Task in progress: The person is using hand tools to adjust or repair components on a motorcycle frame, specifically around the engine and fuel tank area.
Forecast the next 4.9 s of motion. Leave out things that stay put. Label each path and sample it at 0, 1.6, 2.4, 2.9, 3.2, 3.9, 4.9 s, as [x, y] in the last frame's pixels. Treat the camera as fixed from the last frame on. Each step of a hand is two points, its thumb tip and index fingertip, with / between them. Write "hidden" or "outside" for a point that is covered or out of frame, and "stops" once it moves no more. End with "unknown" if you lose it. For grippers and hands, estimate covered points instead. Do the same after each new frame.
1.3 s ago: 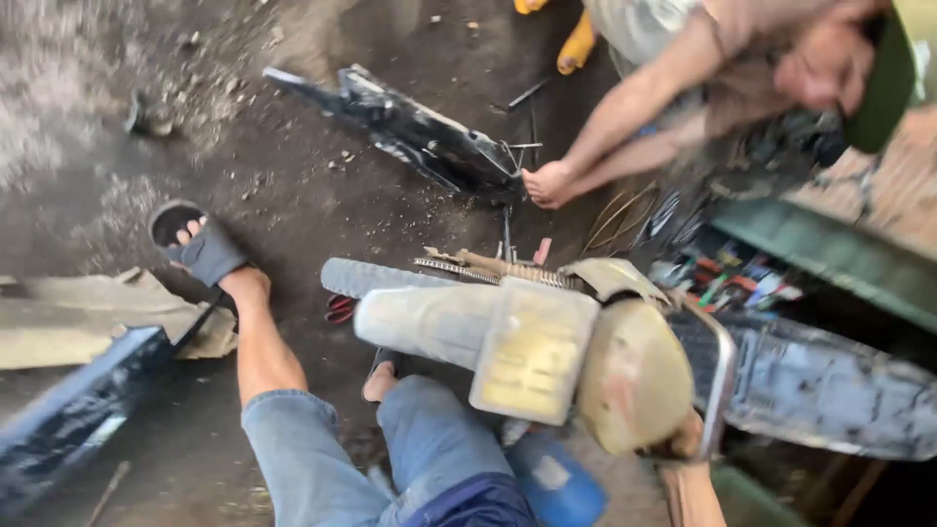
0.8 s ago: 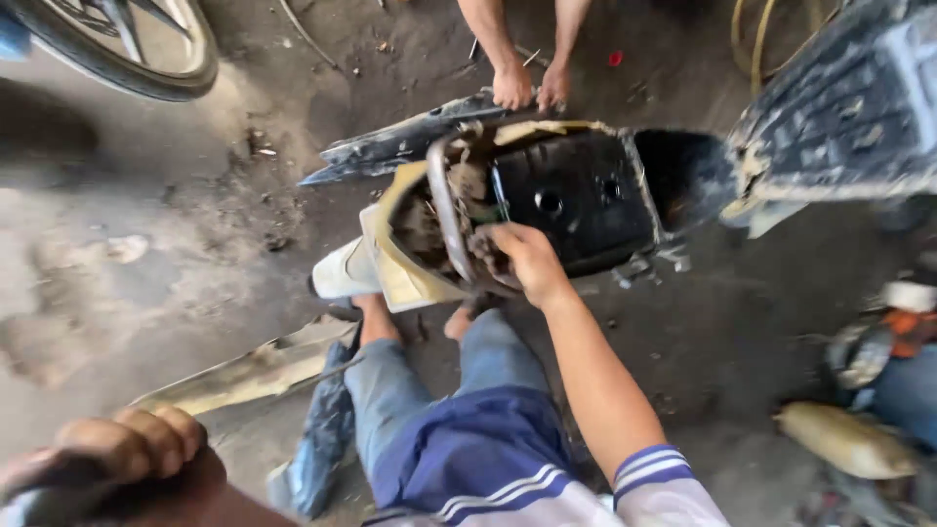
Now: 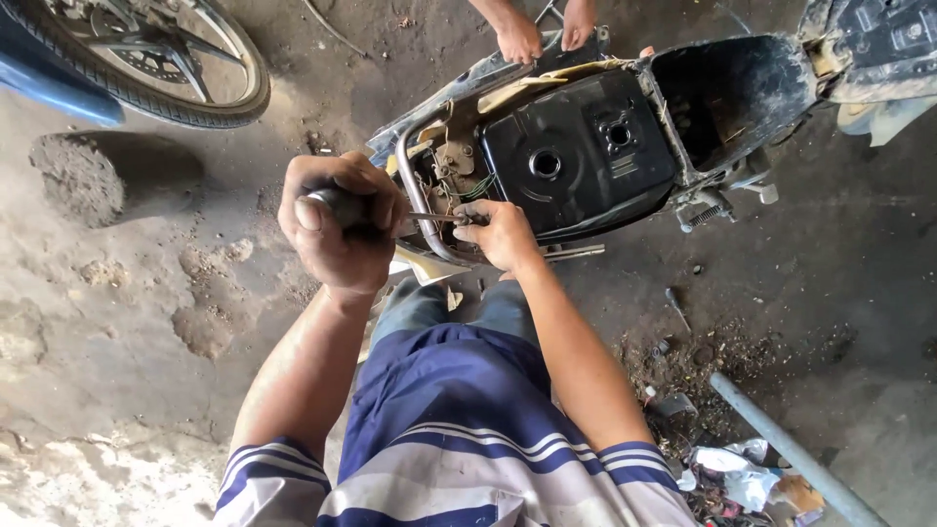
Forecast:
black-handled screwdriver: [373, 212] [420, 228] [190, 441] [165, 476] [148, 435] [258, 304] hidden
left hand: [295, 200]/[358, 183] [449, 229]/[461, 206] [121, 469]/[148, 442] [119, 484]/[142, 472] [115, 434]/[132, 429] [275, 306]/[271, 298] [504, 301]/[496, 295]
right hand: [453, 232]/[455, 212] [453, 217]/[462, 199] [471, 224]/[463, 207] [448, 174]/[438, 166] [444, 180]/[439, 168] [454, 191]/[457, 145] [700, 441]/[697, 438]

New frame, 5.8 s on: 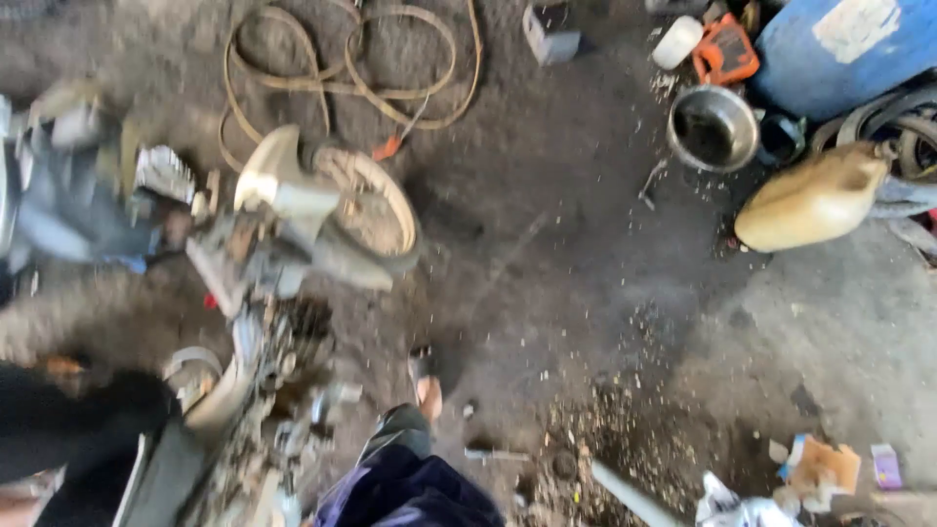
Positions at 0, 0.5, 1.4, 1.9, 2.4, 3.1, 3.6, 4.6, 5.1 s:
left hand: [310, 448]/[314, 419] [414, 182]/[405, 193] outside outside outside outside outside unknown
right hand: [668, 483]/[674, 470] [576, 252]/[578, 259] outside outside outside outside outside outside outside

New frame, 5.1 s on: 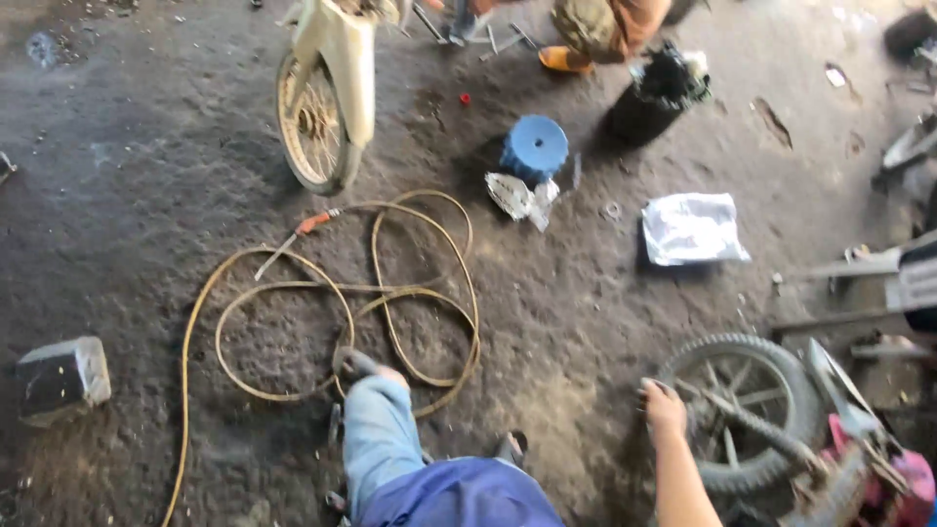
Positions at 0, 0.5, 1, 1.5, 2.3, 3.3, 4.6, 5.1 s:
yellow-handled locking pliers: hidden [108, 372] outside outside outside outside outside outside
right hand: [645, 380]/[643, 380] [342, 243]/[354, 243] outside outside outside outside outside outside

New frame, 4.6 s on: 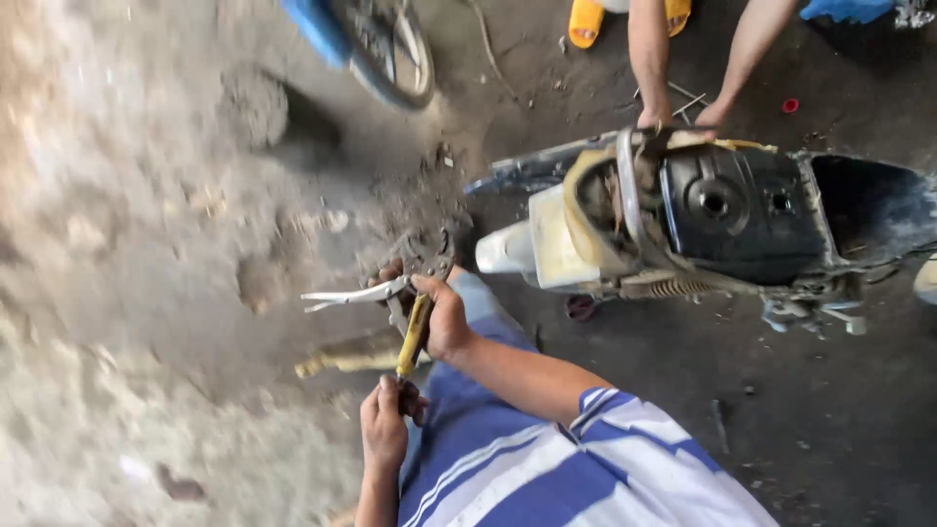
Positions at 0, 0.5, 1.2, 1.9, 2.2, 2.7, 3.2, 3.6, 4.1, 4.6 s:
yellow-handled locking pliers: [417, 300] [498, 144] [571, 119] [670, 135] [665, 166] [668, 183] [696, 80] [635, 106] [604, 121] [595, 105]
left hand: [384, 376]/[415, 396] [420, 190]/[416, 186] [530, 92]/[617, 16] [678, 69]/[728, 143] [694, 114]/[697, 193] [701, 135]/[692, 198] [732, 20]/[726, 53] [688, 43]/[674, 34] [639, 32]/[655, 26] [644, 26]/[636, 30]
right hand: [416, 282]/[396, 264] [519, 119]/[516, 94] [606, 125]/[615, 118] [679, 162]/[649, 172] [648, 192]/[634, 189] [660, 200]/[638, 197] [672, 158]/[679, 134] [577, 203]/[592, 176] [549, 228]/[565, 197] [512, 228]/[530, 197]

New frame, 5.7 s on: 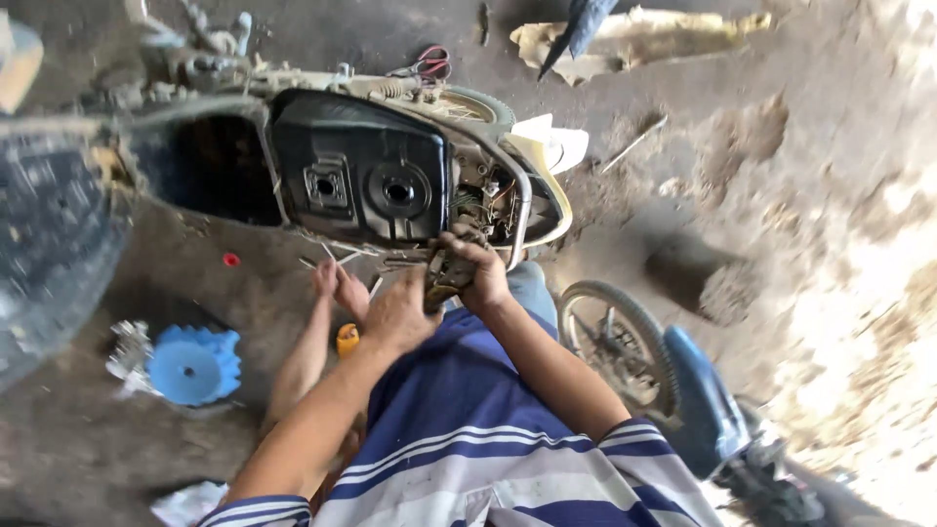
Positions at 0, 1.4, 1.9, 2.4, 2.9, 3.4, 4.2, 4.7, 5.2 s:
yellow-handled locking pliers: [447, 274] [440, 203] [429, 197] [435, 203] [410, 256] [428, 296] [441, 265] [436, 242] [433, 200]
left hand: [444, 311]/[425, 269] [398, 245]/[427, 178] [376, 208]/[398, 165] [428, 234]/[402, 205] [358, 275]/[349, 271] [375, 342]/[378, 343] [392, 327]/[384, 327] [410, 284]/[410, 206] [381, 223]/[422, 168]
right hand: [447, 239]/[452, 230] [452, 190]/[459, 194] [453, 184]/[460, 186] [452, 191]/[460, 190] [432, 228]/[439, 224] [452, 231]/[431, 236] [477, 208]/[456, 206] [450, 204]/[450, 191] [460, 199]/[462, 198]

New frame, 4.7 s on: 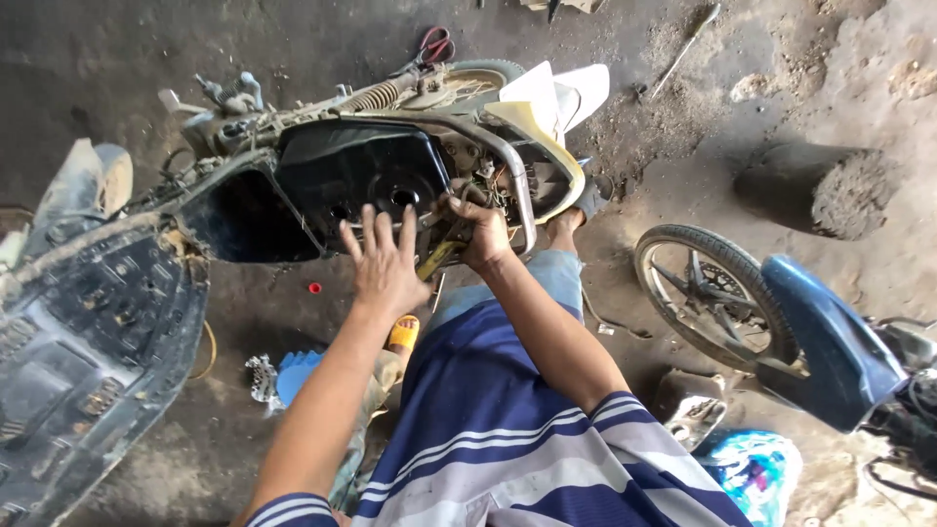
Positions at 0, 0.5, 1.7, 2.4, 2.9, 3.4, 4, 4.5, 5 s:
yellow-handled locking pliers: [447, 239] [433, 197] [433, 197] [438, 196] [429, 200] [428, 207] [442, 196] [443, 201] [438, 194]
left hand: [433, 286]/[410, 210] [392, 234]/[409, 170] [393, 221]/[390, 181] [394, 215]/[395, 203] [404, 244]/[390, 216] [411, 249]/[392, 219] [437, 232]/[418, 207] [435, 234]/[417, 209] [427, 230]/[404, 197]
right hand: [448, 197]/[448, 183] [459, 189]/[463, 186] [457, 186]/[464, 181] [410, 209]/[392, 180] [395, 209]/[403, 202] [399, 212]/[407, 211] [462, 181]/[463, 187] [462, 183]/[464, 186] [460, 179]/[461, 178]

